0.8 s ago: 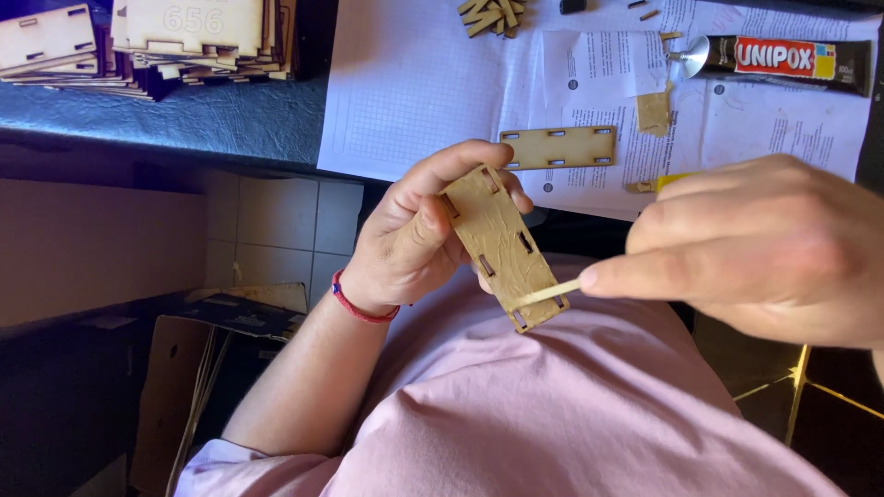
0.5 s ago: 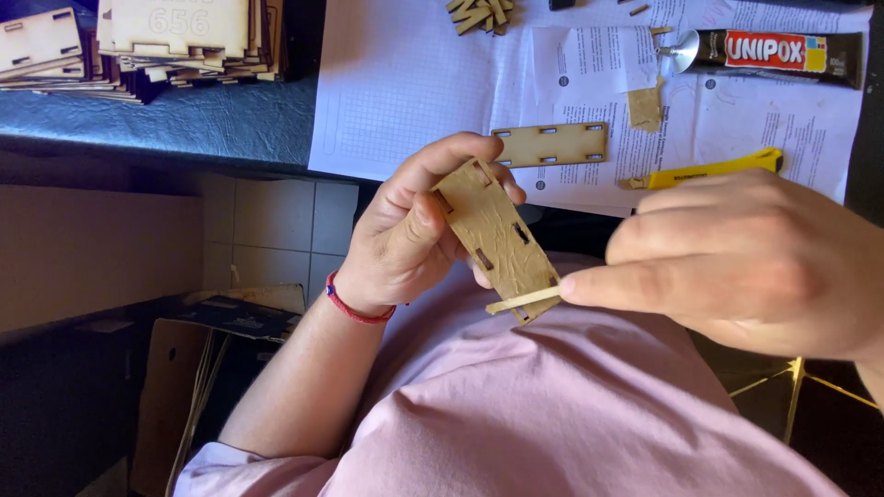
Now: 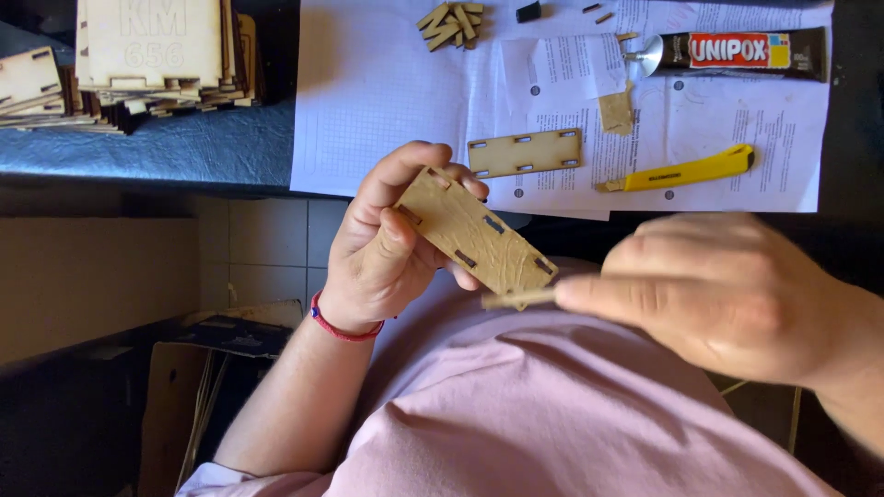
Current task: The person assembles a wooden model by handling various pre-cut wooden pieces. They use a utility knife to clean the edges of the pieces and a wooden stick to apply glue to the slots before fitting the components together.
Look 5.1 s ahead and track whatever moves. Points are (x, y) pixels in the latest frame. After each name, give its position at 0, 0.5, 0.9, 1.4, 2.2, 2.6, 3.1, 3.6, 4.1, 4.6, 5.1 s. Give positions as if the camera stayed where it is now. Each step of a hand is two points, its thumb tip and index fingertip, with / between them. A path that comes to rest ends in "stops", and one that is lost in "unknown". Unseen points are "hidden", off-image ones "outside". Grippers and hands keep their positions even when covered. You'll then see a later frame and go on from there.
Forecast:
slotted rectangular wooden panel: (475, 237) (482, 235) (482, 240) (478, 234) (481, 255) (497, 281) (501, 285) (496, 270) (503, 272) (512, 276) (512, 265)
thin wooden glue stick: (528, 297) (542, 298) (565, 265) (550, 292) (589, 287) (519, 238) (523, 262) (570, 311) (581, 290) (566, 279) (555, 313)
left hand: (393, 223)/(444, 150) (401, 219)/(447, 150) (404, 230)/(444, 161) (399, 223)/(435, 154) (409, 228)/(458, 166) (432, 236)/(505, 191) (444, 238)/(518, 197) (434, 221)/(508, 184) (441, 215)/(515, 185) (459, 219)/(532, 190) (460, 207)/(531, 178)
right hand: (603, 295)/(566, 280) (617, 299)/(580, 281) (628, 274)/(604, 258) (628, 293)/(593, 283) (676, 289)/(628, 267) (594, 232)/(556, 213) (587, 244)/(544, 242) (654, 268)/(600, 288) (656, 268)/(613, 262) (638, 259)/(593, 254) (642, 289)/(583, 292)

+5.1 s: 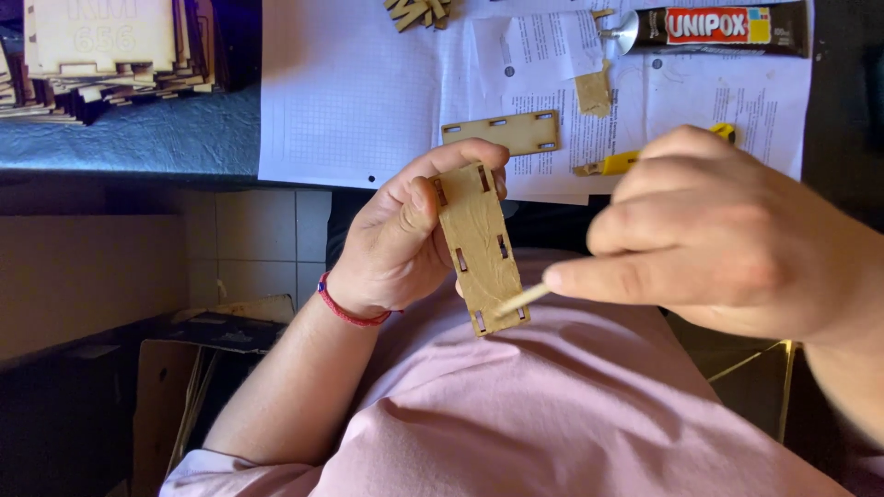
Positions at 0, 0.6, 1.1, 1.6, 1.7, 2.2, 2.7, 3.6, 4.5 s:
slotted rectangular wooden panel: (482, 248) (487, 244) (488, 222) (488, 222) (491, 218) (475, 206) (494, 190) (520, 221) (532, 242)
thin wooden glue stick: (525, 297) (552, 262) (548, 275) (564, 292) (568, 242) (591, 279) (640, 230) (496, 201) (486, 258)
left hand: (423, 188)/(502, 158) (426, 177)/(504, 151) (418, 178)/(481, 129) (417, 180)/(474, 127) (417, 177)/(477, 122) (387, 188)/(426, 122) (423, 269)/(393, 181) (439, 275)/(435, 176) (443, 288)/(463, 188)
right hand: (613, 270)/(554, 275) (632, 238)/(583, 241) (612, 268)/(574, 250) (663, 260)/(605, 269) (654, 219)/(607, 225) (669, 273)/(637, 262) (712, 266)/(693, 222) (601, 174)/(550, 190) (581, 247)/(537, 246)

